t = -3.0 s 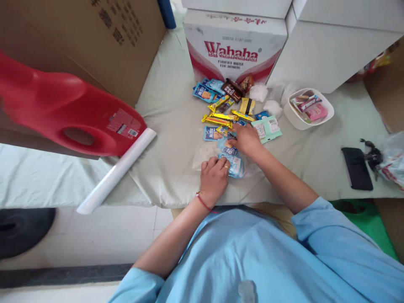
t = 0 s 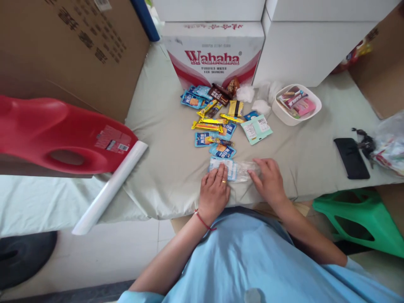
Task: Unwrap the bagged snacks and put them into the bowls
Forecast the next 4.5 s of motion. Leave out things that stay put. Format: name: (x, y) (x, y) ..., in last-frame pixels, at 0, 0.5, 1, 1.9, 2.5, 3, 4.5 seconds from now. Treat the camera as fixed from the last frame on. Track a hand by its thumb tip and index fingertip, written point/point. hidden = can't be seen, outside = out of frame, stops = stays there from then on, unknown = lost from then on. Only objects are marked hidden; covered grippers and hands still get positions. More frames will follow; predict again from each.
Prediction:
blue snack packets wrapped in clear plastic: (223, 170) (214, 169) (217, 164) (272, 125) (297, 107) (316, 98) (328, 97)
white plastic bowl of snacks: (297, 105) (297, 105) (297, 105) (297, 105) (297, 105) (302, 102) (315, 99)
left hand: (225, 185)/(229, 167) (225, 186)/(229, 174) (191, 201)/(196, 198) (217, 174)/(216, 172) (187, 194)/(189, 189) (187, 196)/(189, 190) (251, 171)/(243, 164)
right hand: (250, 171)/(250, 161) (215, 160)/(214, 161) (215, 172)/(211, 163) unknown

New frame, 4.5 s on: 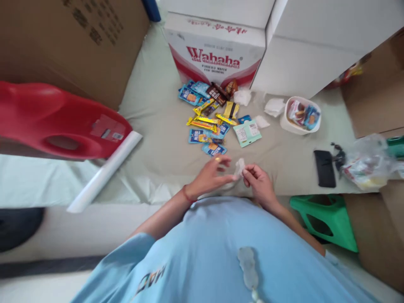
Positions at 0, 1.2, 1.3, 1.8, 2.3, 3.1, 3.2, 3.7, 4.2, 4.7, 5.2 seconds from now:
clear plastic wrap sheet: (239, 169) (218, 173) (221, 171) (217, 163) (214, 170) (222, 165) (222, 164) (223, 165) (228, 162) (225, 164) (204, 174)
left hand: (235, 174)/(230, 166) (204, 171)/(201, 174) (196, 166)/(193, 170) (210, 168)/(207, 172) (207, 167)/(206, 171) (195, 165)/(201, 169) (196, 165)/(201, 169) (198, 177)/(196, 177) (205, 175)/(198, 170) (196, 169)/(196, 168) (173, 180)/(168, 176)
right hand: (244, 170)/(245, 173) (229, 176)/(232, 174) (231, 175)/(235, 175) (232, 172)/(233, 175) (223, 181)/(222, 177) (244, 171)/(243, 169) (221, 183)/(219, 179) (206, 179)/(203, 179) (213, 180)/(209, 181) (222, 185)/(218, 186) (238, 189)/(232, 187)

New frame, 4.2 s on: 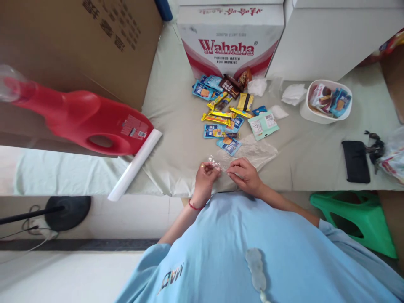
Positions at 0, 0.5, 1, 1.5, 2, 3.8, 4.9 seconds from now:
clear plastic wrap sheet: (243, 156) (239, 157) (219, 167) (228, 165) (227, 166) (231, 168) (231, 168)
left hand: (220, 168)/(213, 164) (212, 162)/(211, 162) (190, 173)/(186, 169) (224, 157)/(216, 144) (194, 151)/(186, 149) (215, 167)/(213, 153) (214, 167)/(212, 154)
right hand: (228, 173)/(225, 174) (237, 178)/(234, 180) (254, 182)/(247, 180) (238, 152)/(236, 153) (256, 155)/(256, 153) (213, 79)/(216, 78) (209, 94)/(207, 85)

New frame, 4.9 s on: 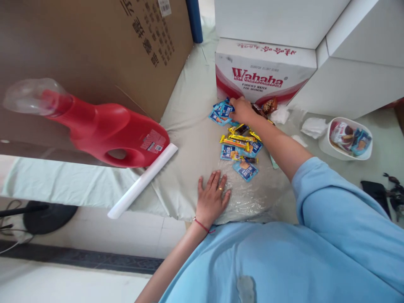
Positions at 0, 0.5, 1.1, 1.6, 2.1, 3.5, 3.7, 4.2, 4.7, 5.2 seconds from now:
stack of blue snack packets: (223, 111) (221, 115) (219, 115) (243, 175) (245, 181) (263, 151) (252, 187) (252, 190) (240, 195) (239, 197)
left hand: (228, 191)/(227, 176) (229, 191)/(227, 177) (229, 191)/(227, 177) (228, 191)/(227, 177) (227, 194)/(226, 178) (225, 199)/(225, 183) (227, 198)/(226, 181) unknown
right hand: (231, 115)/(229, 106) (221, 130)/(219, 126) (219, 121)/(222, 110) (244, 186)/(239, 178) (243, 185)/(245, 182) (262, 155)/(261, 149) (255, 191)/(249, 185) (258, 195)/(249, 185) (250, 203)/(239, 191) (234, 205)/(231, 188)

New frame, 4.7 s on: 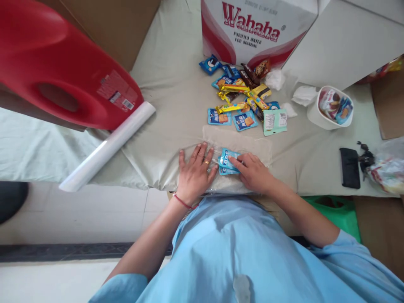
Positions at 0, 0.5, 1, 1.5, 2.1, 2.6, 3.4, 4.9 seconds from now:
clear plastic wrap sheet: (235, 160) (235, 160) (235, 160) (231, 168) (229, 167) (234, 155) (234, 155) (231, 156)
stack of blue snack packets: (230, 162) (229, 164) (233, 164) (236, 163) (236, 163) (236, 163) (236, 163) (239, 163)
left hand: (217, 166)/(214, 149) (215, 165)/(212, 147) (200, 170)/(205, 152) (185, 173)/(204, 161) (203, 173)/(209, 162) (200, 153)/(198, 158) (201, 152)/(198, 156) (229, 166)/(238, 158)
right hand: (240, 171)/(228, 159) (222, 174)/(220, 156) (236, 190)/(233, 167) (254, 188)/(247, 186) (260, 166)/(255, 165) (255, 185)/(259, 167) (271, 156)/(270, 155) (238, 139)/(235, 139)

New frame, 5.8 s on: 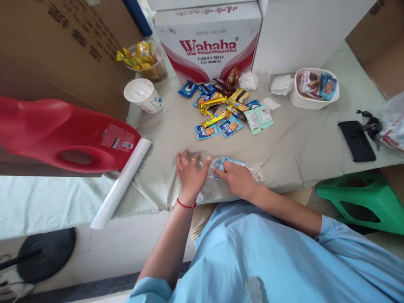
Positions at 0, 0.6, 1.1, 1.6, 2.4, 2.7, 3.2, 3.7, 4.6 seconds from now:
clear plastic wrap sheet: (231, 170) (238, 168) (241, 173) (225, 167) (227, 167) (227, 168) (236, 165) (226, 165) (223, 149)
stack of blue snack packets: (227, 167) (231, 165) (230, 169) (223, 167) (226, 169) (227, 169) (235, 165) (225, 166) (223, 150)
left hand: (204, 158)/(200, 158) (222, 171)/(226, 164) (225, 178)/(232, 165) (227, 180)/(234, 169) (205, 182)/(211, 181) (218, 177)/(222, 169) (229, 178)/(238, 169) (198, 186)/(205, 185) (209, 161)/(204, 157)
right hand: (224, 176)/(214, 173) (229, 184)/(219, 177) (261, 167)/(260, 165) (229, 162)/(230, 163) (233, 164)/(227, 163) (235, 165)/(227, 164) (244, 158)/(241, 157) (230, 177)/(221, 168) (233, 152)/(222, 147)

